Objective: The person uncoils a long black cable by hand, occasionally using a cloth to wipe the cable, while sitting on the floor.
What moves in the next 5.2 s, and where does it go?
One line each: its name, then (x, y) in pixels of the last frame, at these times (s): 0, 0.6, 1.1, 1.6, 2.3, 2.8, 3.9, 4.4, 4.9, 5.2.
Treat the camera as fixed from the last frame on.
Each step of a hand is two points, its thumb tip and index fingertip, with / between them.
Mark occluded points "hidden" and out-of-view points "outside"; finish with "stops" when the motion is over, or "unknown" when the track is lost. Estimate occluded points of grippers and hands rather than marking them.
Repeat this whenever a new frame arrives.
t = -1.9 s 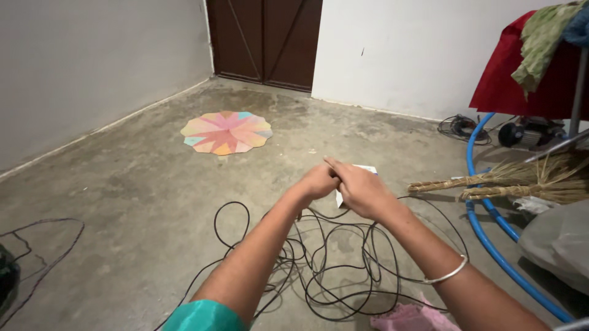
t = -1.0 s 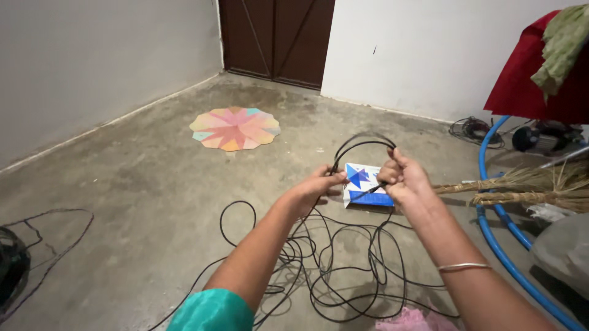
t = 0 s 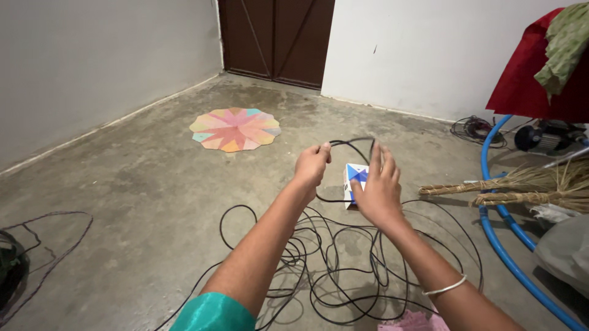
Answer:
long black cable: (333, 241) (331, 240) (334, 232) (330, 232) (334, 243) (339, 236) (349, 232) (332, 239) (328, 242) (327, 243)
left hand: (327, 143)/(328, 162) (350, 175)/(341, 179) (343, 178)/(324, 179) (347, 172)/(348, 187) (359, 192)/(347, 184) (322, 214)/(325, 177) (303, 198)/(310, 194) (280, 188)/(282, 188) (267, 163)/(262, 167) (273, 156)/(271, 156)
right hand: (354, 183)/(381, 144) (364, 154)/(359, 162) (391, 157)/(384, 164) (381, 161)/(382, 172) (350, 197)/(348, 181) (400, 146)/(408, 146) (484, 144)/(493, 155) (469, 141)/(473, 154) (511, 172)/(503, 167) (447, 169)/(441, 170)

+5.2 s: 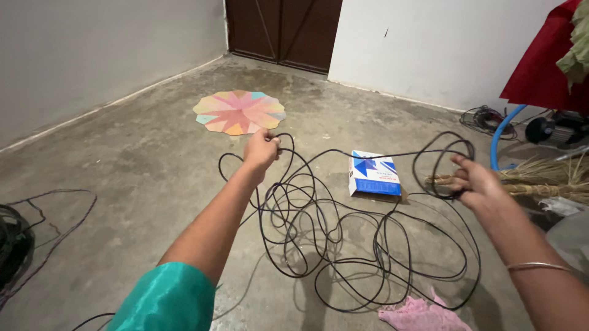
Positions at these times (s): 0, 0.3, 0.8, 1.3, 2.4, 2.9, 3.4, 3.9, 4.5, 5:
long black cable: (331, 230) (335, 221) (346, 212) (378, 218) (359, 221) (357, 216) (350, 214) (349, 219) (347, 225) (354, 224)
left hand: (279, 140)/(277, 140) (274, 142)/(263, 122) (409, 153)/(392, 131) (381, 121)/(388, 142) (385, 149)/(370, 133) (384, 134)/(387, 142) (368, 131)/(377, 154) (379, 144)/(376, 147) (371, 170)/(355, 171) (347, 148)/(341, 163)
right hand: (458, 158)/(452, 159) (439, 148)/(431, 150) (422, 122)/(421, 128) (415, 131)/(410, 134) (375, 155)/(373, 121) (408, 140)/(399, 141) (410, 141)/(403, 142) (383, 146)/(376, 157) (367, 171)/(361, 154) (395, 151)/(394, 158)

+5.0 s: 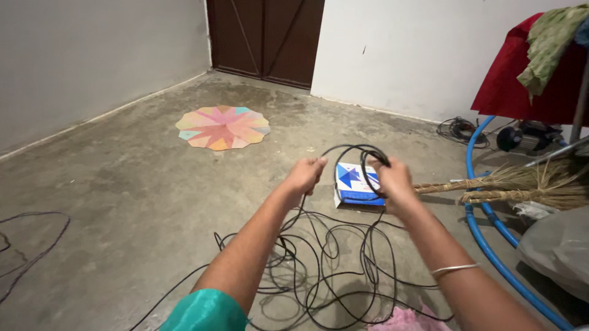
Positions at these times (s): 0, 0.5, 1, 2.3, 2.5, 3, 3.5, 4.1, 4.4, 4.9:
long black cable: (335, 234) (359, 238) (336, 233) (292, 245) (292, 246) (299, 246) (317, 244) (309, 247) (303, 247) (300, 244)
left hand: (325, 159)/(321, 174) (359, 155)/(348, 151) (358, 186)/(352, 169) (293, 184)/(283, 184) (301, 194)/(298, 186) (303, 182)/(308, 192) (304, 167)/(308, 180) (308, 178)/(304, 166) (299, 179)/(290, 175) (304, 194)/(293, 169)
right hand: (370, 161)/(370, 167) (365, 162)/(363, 167) (358, 177)/(354, 156) (295, 179)/(304, 135) (290, 199)/(278, 156) (343, 160)/(341, 160) (361, 170)/(362, 173) (318, 179)/(314, 181) (295, 188)/(304, 148) (307, 186)/(303, 182)

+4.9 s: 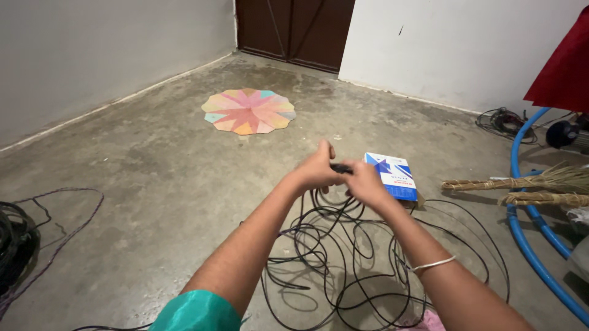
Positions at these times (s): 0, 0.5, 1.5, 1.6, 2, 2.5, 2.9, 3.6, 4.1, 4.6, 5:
long black cable: (331, 235) (340, 227) (309, 222) (302, 222) (310, 215) (314, 224) (326, 226) (312, 230) (316, 235) (318, 231) (324, 224)
left hand: (339, 185)/(328, 158) (307, 144)/(329, 152) (288, 169)/(286, 167) (278, 174)/(279, 170) (297, 181)/(287, 169) (288, 160)/(293, 175) (329, 157)/(321, 167) (314, 193)/(317, 172) (325, 195)/(313, 168) (333, 186)/(323, 177) (337, 208)/(325, 193)
right hand: (341, 177)/(336, 172) (384, 145)/(381, 140) (308, 187)/(336, 130) (303, 190)/(337, 128) (319, 169)/(312, 164) (343, 166)/(340, 163) (347, 168)/(345, 161) (305, 220)/(319, 157) (308, 206)/(307, 190) (322, 188)/(319, 188) (365, 159)/(360, 166)

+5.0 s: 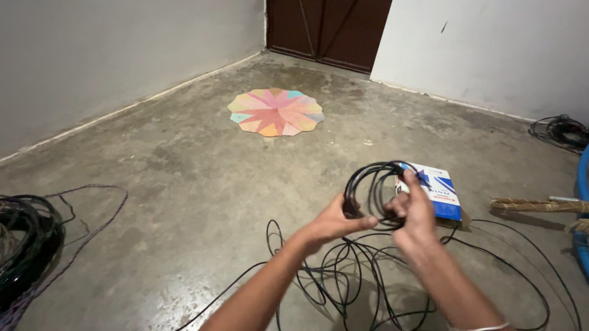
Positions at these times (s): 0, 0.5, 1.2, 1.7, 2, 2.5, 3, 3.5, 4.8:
long black cable: (357, 245) (351, 243) (371, 242) (372, 237) (378, 239) (374, 243) (372, 253) (370, 242) (382, 238)
left hand: (375, 228)/(359, 209) (349, 186)/(343, 189) (371, 227)/(366, 229) (349, 148)/(354, 162) (370, 164)/(368, 170) (402, 195)/(371, 159) (390, 215)/(381, 183) (385, 222)/(368, 201) (392, 181)/(397, 165)
right hand: (409, 174)/(402, 181) (387, 197)/(413, 181) (447, 173)/(442, 166) (422, 199)/(412, 189) (421, 183)/(418, 183) (400, 195)/(392, 193) (369, 223)/(381, 180) (411, 183)/(410, 177) (390, 204)/(399, 160)

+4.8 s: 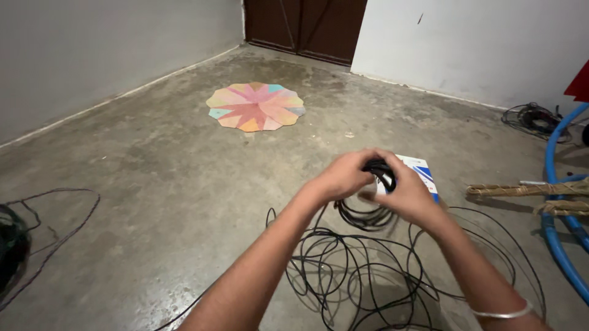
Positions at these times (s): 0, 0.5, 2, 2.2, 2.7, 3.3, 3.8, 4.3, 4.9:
long black cable: (359, 232) (359, 236) (349, 247) (350, 252) (351, 247) (346, 234) (344, 230) (348, 235) (353, 232)
left hand: (367, 174)/(372, 158) (372, 199)/(358, 185) (351, 205)/(347, 174) (352, 207)/(349, 182) (356, 211)/(350, 180) (341, 172)/(345, 179) (351, 190)/(342, 185) (357, 196)/(348, 191) (352, 199)/(346, 203)
right hand: (365, 197)/(373, 153) (412, 154)/(412, 157) (348, 214)/(349, 209) (352, 215)/(354, 217) (361, 193)/(361, 209) (384, 180)/(374, 184) (372, 189)/(425, 145) (355, 215)/(358, 173) (403, 157)/(405, 164)

